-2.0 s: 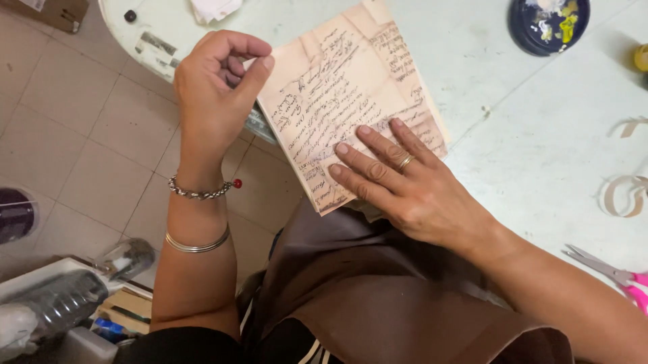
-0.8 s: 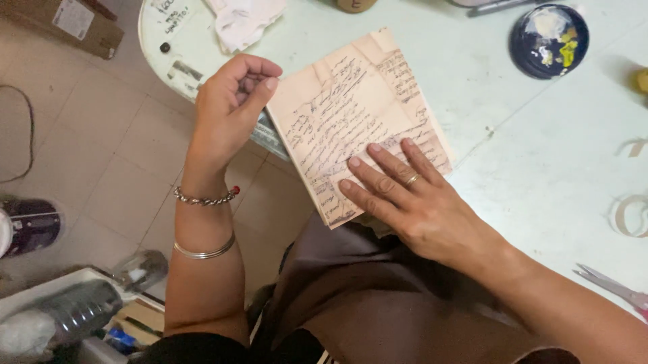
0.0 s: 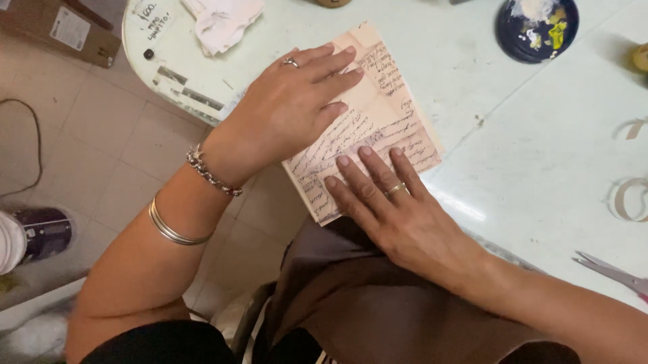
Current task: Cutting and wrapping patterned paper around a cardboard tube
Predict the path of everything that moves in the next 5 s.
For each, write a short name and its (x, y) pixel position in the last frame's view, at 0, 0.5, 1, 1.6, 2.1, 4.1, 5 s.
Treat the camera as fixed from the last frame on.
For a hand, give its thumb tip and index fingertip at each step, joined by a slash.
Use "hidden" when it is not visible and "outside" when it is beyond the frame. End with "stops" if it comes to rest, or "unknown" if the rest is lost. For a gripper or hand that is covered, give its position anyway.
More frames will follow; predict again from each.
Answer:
handwriting-patterned paper sheet: (354, 121) (350, 129) (364, 123) (466, 190) (500, 240) (470, 170) (464, 185)
short curled paper strip: hidden hidden hidden hidden hidden outside (600, 81)
left hand: (342, 105)/(359, 73) (331, 132)/(357, 77) (388, 50)/(382, 6) (555, 112)/(544, 113) outside/(591, 144) outside (500, 142)/(471, 76)
right hand: (365, 214)/(331, 181) (358, 241)/(327, 207) (373, 246)/(349, 216) (574, 99)/(591, 94) (618, 116)/(632, 126) outside (504, 189)/(519, 176)

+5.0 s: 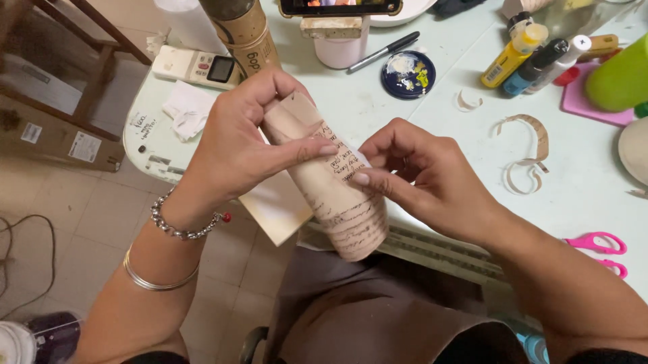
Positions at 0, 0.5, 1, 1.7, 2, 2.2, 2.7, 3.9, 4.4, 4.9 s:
handwriting-patterned paper sheet: (329, 180) (317, 152) (286, 177) (279, 166) (274, 164) (277, 164) (281, 165) (284, 164) (296, 159) (294, 153)
left hand: (336, 149)/(304, 118) (283, 174)/(266, 124) (249, 160)/(234, 145) (237, 142)/(232, 141) (237, 141)/(231, 143) (237, 141)/(232, 143) (237, 142)/(236, 142) (230, 149)/(232, 140) (300, 165)/(309, 135) (303, 158)/(300, 125)
right hand: (358, 178)/(366, 169) (359, 147)/(366, 143) (334, 175)/(339, 159) (336, 170)/(324, 159) (310, 215)/(289, 193) (313, 227)/(276, 219) (329, 213)/(279, 218) (313, 217)/(280, 216) (308, 213)/(282, 212) (309, 210)/(282, 208)

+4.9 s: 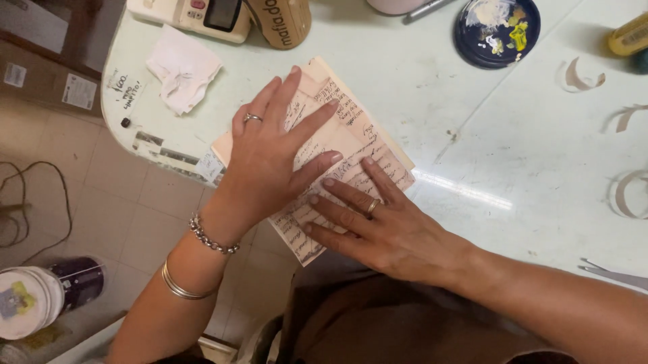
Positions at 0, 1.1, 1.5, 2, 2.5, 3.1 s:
handwriting-patterned paper sheet: (326, 150) (326, 158) (323, 160) (322, 156) (333, 155) (367, 178)
cream cardstock sheet: (389, 140) (389, 140) (389, 140) (389, 140) (389, 140) (410, 131)
left hand: (336, 157)/(334, 108) (322, 136)/(324, 98) (309, 125)/(316, 93) (316, 127)/(315, 90) (345, 161)/(357, 119) (370, 178)/(364, 136)
right hand: (343, 229)/(307, 226) (351, 229)/(320, 221) (348, 238)/(321, 221) (369, 245)/(313, 244) (354, 245)/(317, 231) (429, 227)/(419, 186)

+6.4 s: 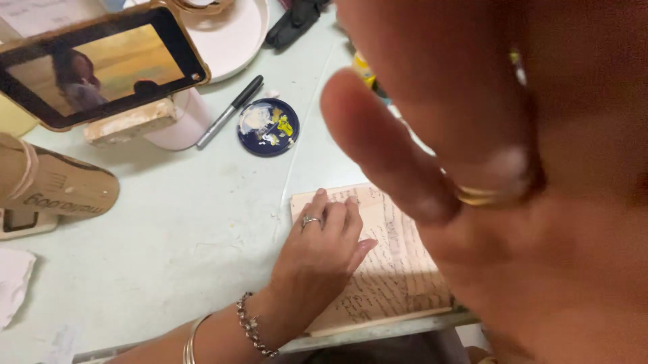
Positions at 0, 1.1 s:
handwriting-patterned paper sheet: (377, 258) (354, 265)
left hand: (376, 243)/(352, 201) (356, 245)/(318, 196)

